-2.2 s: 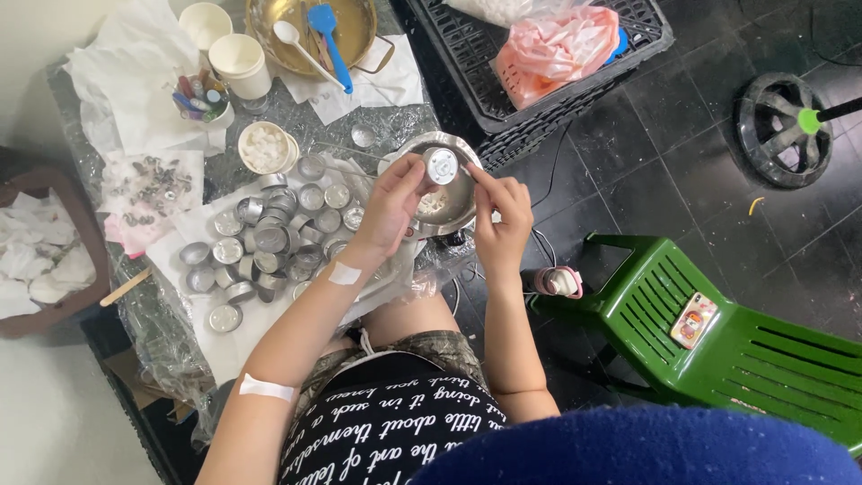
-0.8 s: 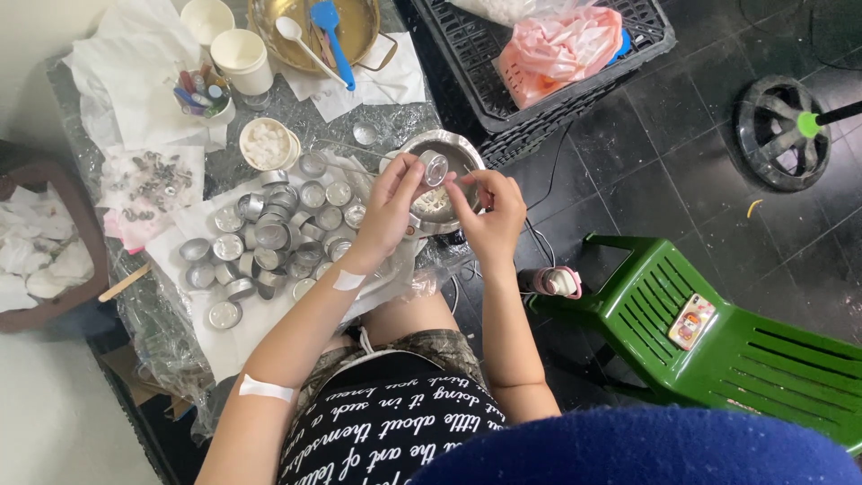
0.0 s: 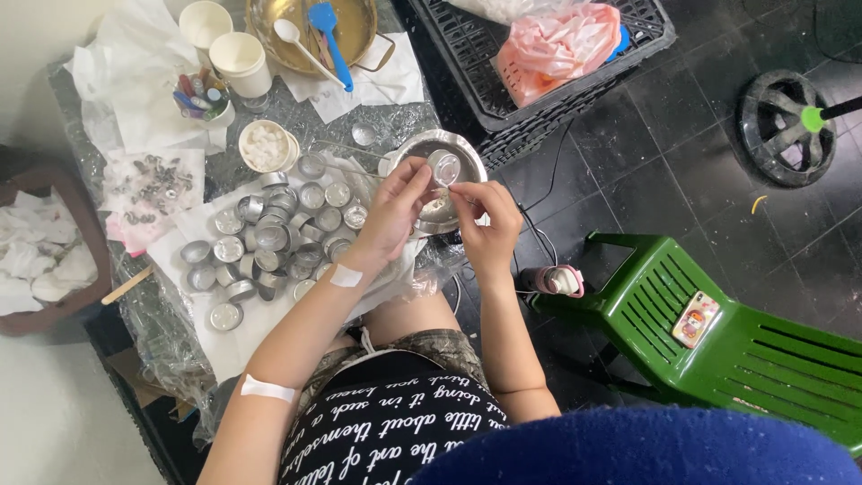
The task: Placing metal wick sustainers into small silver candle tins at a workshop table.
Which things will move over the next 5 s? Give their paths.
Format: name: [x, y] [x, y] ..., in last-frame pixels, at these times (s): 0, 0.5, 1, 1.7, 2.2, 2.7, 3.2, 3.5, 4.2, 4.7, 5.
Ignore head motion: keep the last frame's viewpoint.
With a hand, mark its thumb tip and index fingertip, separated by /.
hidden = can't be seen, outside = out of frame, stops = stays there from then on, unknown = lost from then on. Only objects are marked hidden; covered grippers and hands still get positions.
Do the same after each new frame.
small silver candle tin: [443, 168] [449, 168] [449, 166] [451, 165] [459, 169] [435, 169] [306, 270] hidden hidden hidden hidden
thin metal pin: [454, 191] [455, 190] [455, 191] [456, 189] [467, 200] [479, 212] [468, 198] [462, 189] [466, 178] stops
left hand: [424, 171]/[435, 169] [432, 179]/[441, 174] [432, 176]/[439, 172] [435, 175]/[443, 174] [445, 184]/[452, 184] [434, 184]/[424, 177] [333, 266]/[321, 261] [301, 267]/[281, 256] [265, 120]/[261, 116] [263, 117]/[267, 118] [247, 121]/[246, 123]
right hand: [452, 192]/[457, 187] [452, 193]/[457, 189] [455, 195]/[458, 192] [452, 193]/[456, 189] [459, 188]/[464, 182] [452, 190]/[488, 212] [459, 192]/[472, 197] [444, 189]/[474, 203] [470, 185]/[466, 179] [464, 186]/[464, 180] [461, 187]/[460, 180]

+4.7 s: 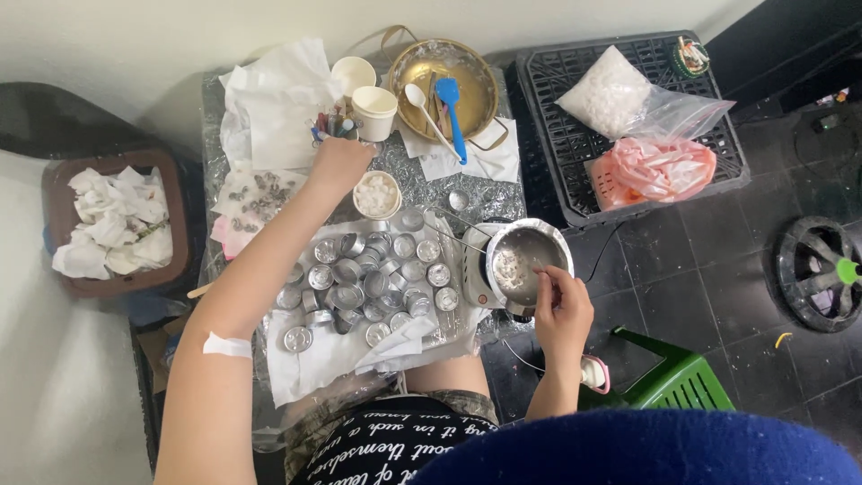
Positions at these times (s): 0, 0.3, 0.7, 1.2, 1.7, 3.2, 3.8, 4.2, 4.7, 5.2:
small silver candle tin: hidden hidden [413, 208] [489, 250] [493, 248] [516, 263] [521, 271] [518, 266] [448, 270] [510, 267]
thin metal pin: [543, 271] [546, 272] [534, 274] [516, 277] [517, 277] [543, 266] [533, 275] [537, 267] [520, 267] hidden
left hand: [362, 154]/[365, 155] [354, 158]/[351, 159] [394, 207]/[408, 200] [468, 243]/[480, 245] [474, 248]/[482, 245] [505, 282]/[507, 266] [501, 287]/[506, 285] [508, 288]/[508, 278] [466, 271]/[468, 251] [498, 287]/[499, 279]
right hand: [544, 275]/[545, 269] [542, 276]/[543, 269] [525, 274]/[530, 269] [519, 280]/[524, 276] [518, 282]/[524, 279] [546, 275]/[550, 271] [528, 281]/[528, 277] [536, 272]/[532, 273] [525, 277]/[519, 265] [514, 294]/[523, 272]

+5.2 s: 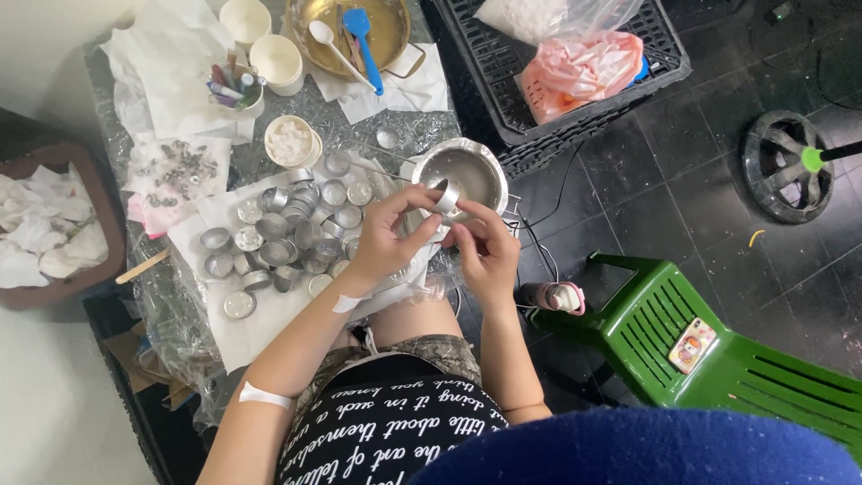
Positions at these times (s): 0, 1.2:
left hand: [436, 220]/[436, 212] [462, 228]/[446, 223]
right hand: [456, 225]/[460, 200] [474, 226]/[479, 203]

